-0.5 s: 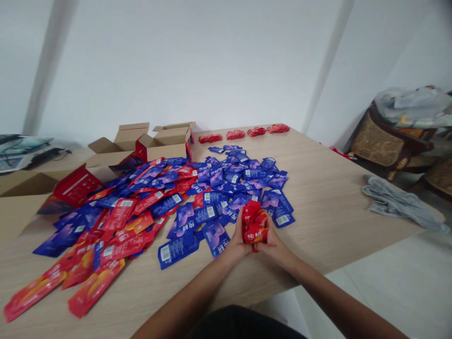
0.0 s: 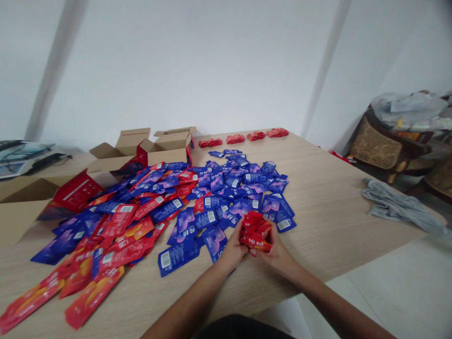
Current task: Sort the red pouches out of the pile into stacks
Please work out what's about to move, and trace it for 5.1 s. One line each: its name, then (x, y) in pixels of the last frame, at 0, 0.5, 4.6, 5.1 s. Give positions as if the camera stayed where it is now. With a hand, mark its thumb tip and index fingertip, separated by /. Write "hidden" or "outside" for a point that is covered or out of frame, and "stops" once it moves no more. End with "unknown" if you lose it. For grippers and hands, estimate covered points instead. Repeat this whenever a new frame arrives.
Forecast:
bunch of red pouches: (256, 233) (254, 227) (290, 132) (286, 131)
left hand: (248, 250)/(247, 216) (252, 251)/(248, 214) (290, 128)/(286, 132) unknown
right hand: (253, 248)/(262, 216) (254, 246)/(264, 215) (293, 128)/(290, 130) (287, 131)/(286, 129)

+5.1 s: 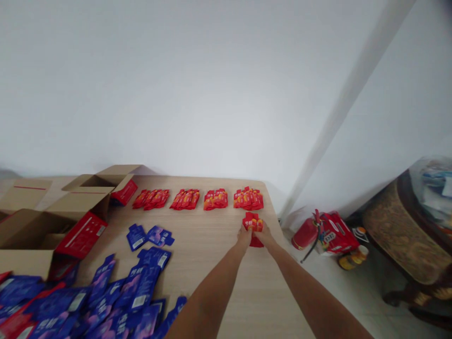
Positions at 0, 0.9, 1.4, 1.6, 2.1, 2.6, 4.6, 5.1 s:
right hand: (253, 230)/(255, 219) (257, 238)/(258, 226) (259, 239)/(261, 224) (258, 238)/(261, 223) (266, 246)/(272, 230) (267, 240)/(270, 227) (271, 240)/(271, 228) (272, 245)/(274, 230)

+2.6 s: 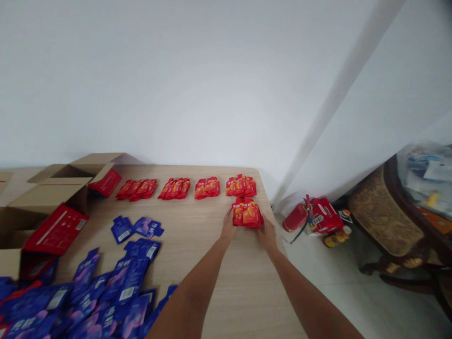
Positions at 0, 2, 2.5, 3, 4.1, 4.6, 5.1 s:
blue pouch: (122, 229) (122, 229) (122, 229) (122, 229) (120, 231) (89, 286) hidden
blue pouch: (148, 227) (148, 227) (148, 227) (148, 227) (149, 231) (123, 283) hidden
left hand: (237, 224)/(235, 208) (240, 220)/(235, 203) (218, 272)/(216, 249) outside (126, 251)/(133, 235) (82, 323)/(103, 300) outside

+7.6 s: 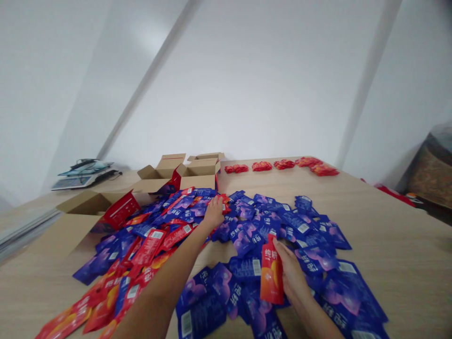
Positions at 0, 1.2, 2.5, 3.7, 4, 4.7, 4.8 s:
bunch of red pouches: (271, 271) (277, 269) (287, 274) (267, 236) (286, 279) (273, 265) (268, 264)
red pouch: (222, 201) (236, 218) (285, 268) hidden hidden hidden hidden
red pouch: hidden (256, 238) (256, 238) (234, 261) (261, 277) (252, 262) (254, 262)
left hand: (224, 213)/(224, 199) (236, 221)/(237, 220) (273, 262)/(272, 262) (236, 247)/(241, 246) (262, 258)/(270, 264) (266, 259)/(261, 248) (269, 258)/(266, 249)
right hand: (273, 242)/(270, 241) (282, 239)/(280, 238) (288, 239)/(290, 233) (286, 231)/(280, 229) (281, 235)/(280, 242) (267, 243)/(267, 231) (268, 242)/(268, 228)

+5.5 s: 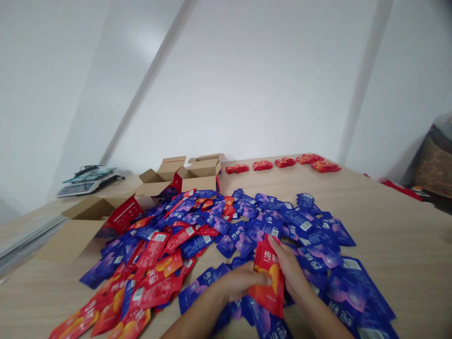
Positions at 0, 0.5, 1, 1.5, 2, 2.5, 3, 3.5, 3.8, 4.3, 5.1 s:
bunch of red pouches: (268, 277) (274, 261) (276, 256) (276, 273) (274, 275) (269, 276) (273, 266) (274, 249) (275, 243) (276, 242) (272, 246)
red pouch: (229, 201) (228, 202) (239, 214) (268, 245) (272, 269) (268, 272) (271, 264) hidden hidden hidden hidden
red pouch: hidden hidden hidden hidden (237, 215) (237, 215) (237, 215) (237, 215) (235, 212) (232, 210) (271, 240)
left hand: (274, 286)/(277, 283) (235, 209)/(234, 205) (244, 230)/(245, 223) (259, 244)/(262, 245) (271, 261)/(265, 269) (270, 250)/(264, 235) (278, 281)/(280, 269) (274, 236)/(264, 239) (247, 220)/(238, 214) (236, 212)/(237, 212) (266, 231)/(259, 221)
right hand: (270, 237)/(264, 247) (282, 231)/(279, 240) (287, 229)/(284, 236) (277, 234)/(273, 239) (277, 234)/(272, 243) (272, 236)/(268, 248) (287, 229)/(274, 238) (271, 237)/(265, 239) (278, 234)/(276, 235) (278, 234)/(277, 237) (273, 241)/(268, 238)

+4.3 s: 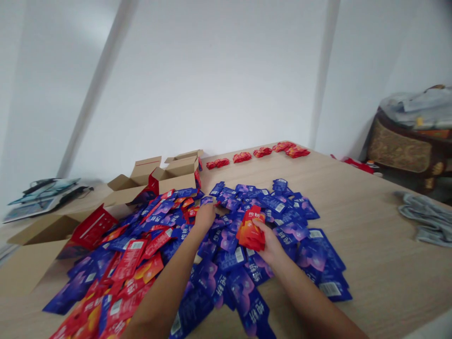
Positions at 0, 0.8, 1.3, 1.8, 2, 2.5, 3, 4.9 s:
bunch of red pouches: (251, 229) (248, 234) (243, 241) (239, 243) (244, 236) (247, 233) (245, 240) (248, 239)
red pouch: (211, 206) (244, 228) (240, 235) hidden hidden hidden hidden hidden
red pouch: hidden hidden (194, 212) (194, 212) (196, 212) (207, 206) (242, 225) hidden
left hand: (215, 208)/(217, 207) (240, 221)/(235, 212) unknown
right hand: (253, 222)/(253, 225) (248, 229)/(244, 227) (240, 241)/(236, 233) (240, 235)/(235, 236) (246, 228)/(241, 227) (248, 231)/(244, 228) (248, 226)/(244, 226) (247, 229)/(244, 230)

